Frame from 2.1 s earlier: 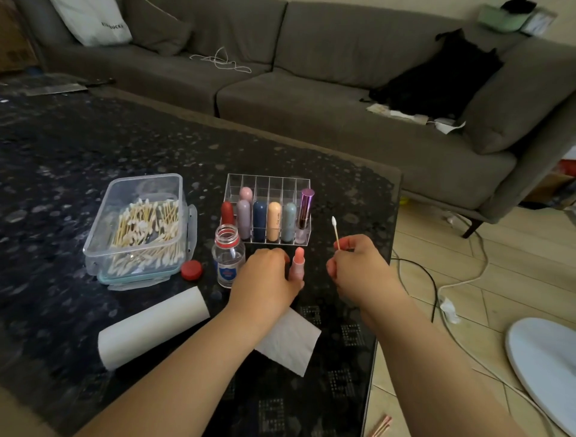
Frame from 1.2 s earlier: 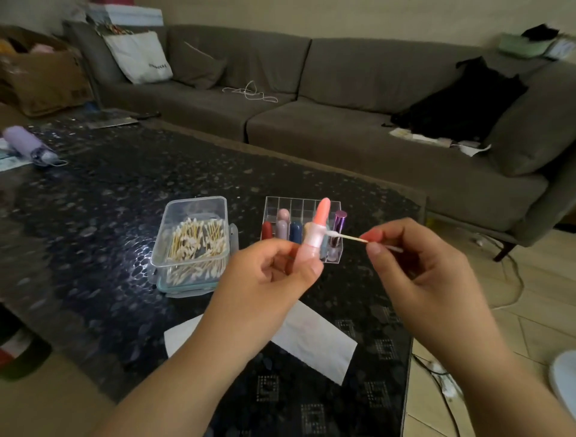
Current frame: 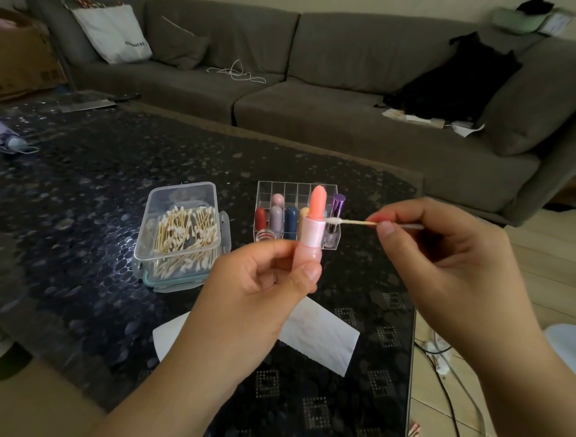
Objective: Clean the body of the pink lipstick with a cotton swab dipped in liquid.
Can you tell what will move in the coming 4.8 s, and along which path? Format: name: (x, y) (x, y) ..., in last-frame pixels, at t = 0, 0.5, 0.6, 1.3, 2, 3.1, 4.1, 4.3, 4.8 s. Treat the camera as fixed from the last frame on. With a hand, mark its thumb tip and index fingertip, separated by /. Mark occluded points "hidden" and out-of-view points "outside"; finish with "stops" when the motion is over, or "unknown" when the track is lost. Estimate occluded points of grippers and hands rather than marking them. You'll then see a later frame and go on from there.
wooden cotton swab: (374, 223) (370, 224) (366, 225) (378, 217) (377, 214) (377, 215) (368, 218) (365, 230) (371, 218)
left hand: (325, 271)/(331, 251) (335, 273)/(332, 251) (337, 273)/(327, 254) (339, 256)/(333, 250) (310, 255)/(346, 251) (298, 243)/(335, 255) (308, 256)/(344, 244) (309, 254)/(343, 240) (313, 258)/(345, 246)
right hand: (381, 226)/(361, 229) (376, 228)/(356, 228) (372, 229)/(352, 229) (379, 223)/(364, 229) (378, 218)/(366, 228) (377, 217)/(364, 228) (364, 224)/(355, 231) (360, 235)/(356, 245) (367, 226)/(359, 232)

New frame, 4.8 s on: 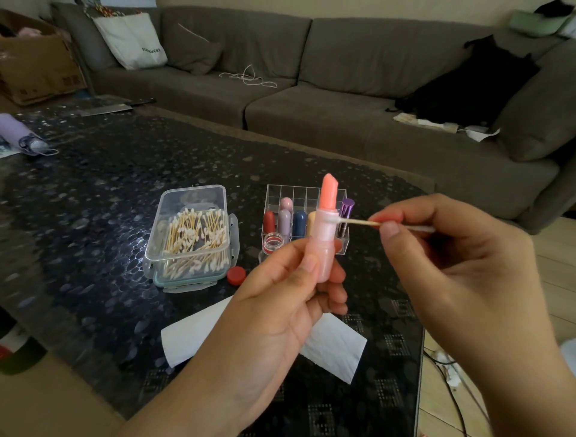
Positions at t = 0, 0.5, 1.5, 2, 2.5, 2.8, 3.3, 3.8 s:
pink lipstick: (325, 228) (322, 227) (315, 225) (314, 223) (308, 223) (307, 222) (304, 224) (306, 227)
wooden cotton swab: (379, 224) (370, 235) (366, 235) (368, 229) (360, 233) (361, 226) (354, 235) (346, 238)
left hand: (320, 263)/(352, 252) (323, 262)/(344, 250) (339, 265)/(332, 245) (336, 266)/(331, 250) (330, 266)/(323, 248) (329, 267)/(318, 246) (335, 263)/(311, 243) (337, 268)/(313, 246)
right hand: (376, 233)/(367, 238) (367, 238)/(359, 248) (367, 240)/(352, 250) (368, 236)/(352, 245) (362, 241)/(348, 249) (362, 236)/(350, 243) (353, 243)/(341, 249) (347, 241)/(336, 247)

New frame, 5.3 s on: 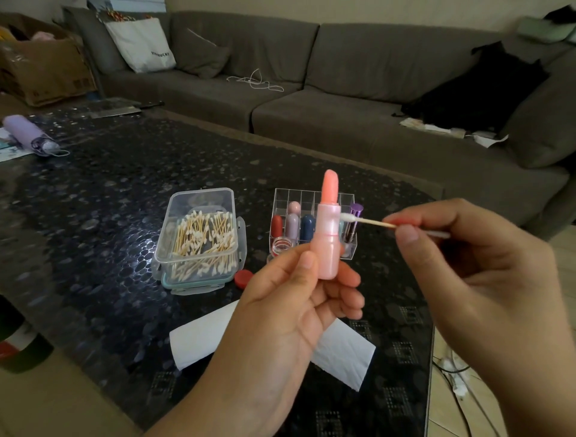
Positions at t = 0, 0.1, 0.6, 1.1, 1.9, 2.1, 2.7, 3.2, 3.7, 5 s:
wooden cotton swab: (394, 226) (391, 223) (383, 240) (387, 234) (384, 228) (381, 238) (376, 237) (386, 227) (367, 247) (383, 242)
left hand: (320, 264)/(354, 256) (320, 260)/(361, 259) (321, 259)/(351, 257) (322, 260)/(355, 256) (339, 253)/(353, 262) (333, 250)/(350, 260) (325, 254)/(362, 254) (323, 255)/(360, 252) (337, 253)/(353, 241) (316, 243)/(350, 257)
right hand: (396, 229)/(383, 228) (391, 227)/(381, 223) (388, 243)/(371, 247) (390, 238)/(375, 242) (386, 234)/(370, 236) (384, 243)/(370, 246) (381, 244)/(371, 238) (387, 237)/(375, 234) (372, 254)/(358, 254) (383, 248)/(373, 248)

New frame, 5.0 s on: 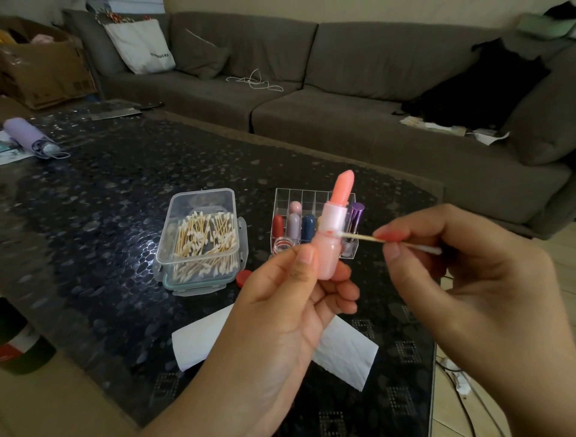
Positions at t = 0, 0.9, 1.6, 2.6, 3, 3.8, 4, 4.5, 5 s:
pink lipstick: (333, 224) (334, 228) (330, 225) (328, 219) (324, 216) stops
wooden cotton swab: (385, 241) (381, 241) (393, 226) (398, 242) (401, 241) (397, 238) (410, 236) (391, 235) (398, 235)
left hand: (318, 242)/(352, 256) (310, 247)/(352, 255) (311, 240)/(368, 264) (316, 233)/(363, 249) (324, 253)/(338, 235) (322, 255)/(339, 241) (322, 257)/(336, 243) (328, 255)/(339, 241) (329, 254)/(339, 245)
right hand: (385, 247)/(375, 247) (384, 248)/(372, 248) (395, 236)/(378, 233) (403, 253)/(380, 249) (406, 249)/(379, 247) (405, 247)/(380, 243) (417, 238)/(395, 241) (400, 239)/(377, 239) (407, 241)/(385, 237)

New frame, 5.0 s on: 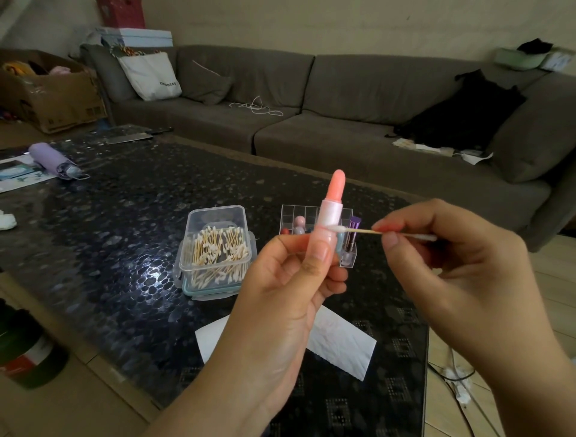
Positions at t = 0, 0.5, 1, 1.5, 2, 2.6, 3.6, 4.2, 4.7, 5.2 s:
pink lipstick: (328, 218) (321, 216) (320, 219) (314, 213) (328, 212) (325, 211) (322, 219) (323, 221) (326, 222) (328, 212)
wooden cotton swab: (382, 232) (380, 237) (373, 240) (368, 233) (374, 235) (384, 228) (377, 234) (364, 237) (362, 238) (385, 222)
left hand: (335, 246)/(341, 242) (337, 242)/(320, 235) (336, 244)/(315, 235) (323, 239)/(315, 232) (314, 236)/(335, 238) (309, 236)/(346, 236) (330, 248)/(325, 238) (330, 248)/(321, 238) (335, 249)/(329, 239) (313, 233)/(368, 245)
right hand: (388, 236)/(373, 234) (384, 241)/(366, 243) (376, 245)/(362, 250) (373, 240)/(359, 247) (379, 238)/(366, 249) (390, 228)/(372, 240) (374, 236)/(368, 251) (364, 241)/(350, 252) (364, 241)/(349, 248) (394, 226)/(377, 226)

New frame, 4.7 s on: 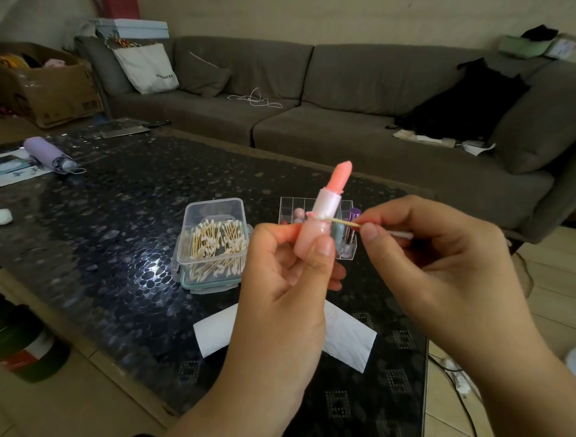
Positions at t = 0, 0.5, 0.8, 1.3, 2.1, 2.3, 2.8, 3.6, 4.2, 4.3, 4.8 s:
pink lipstick: (324, 211) (326, 200) (330, 203) (331, 203) (337, 206) (332, 208) (326, 205) (313, 215) (357, 264) (355, 271) (349, 275)
wooden cotton swab: (361, 226) (386, 209) (390, 206) (390, 204) (392, 214) (388, 221) (383, 226) (429, 208) (438, 225) stops
left hand: (333, 238)/(327, 229) (311, 222)/(367, 234) (312, 220)/(365, 235) (316, 215)/(349, 235) (318, 229)/(368, 249) (308, 219)/(363, 237) (305, 215)/(358, 248) (318, 243)/(336, 235) (363, 255)/(357, 279) (362, 270)/(355, 284) (354, 283)/(345, 281)
right hand: (363, 230)/(347, 237) (394, 214)/(377, 214) (395, 211)/(379, 214) (395, 209)/(378, 212) (397, 217)/(381, 224) (395, 220)/(375, 230) (389, 230)/(374, 240) (429, 206)/(420, 219) (440, 230)/(431, 235) stops

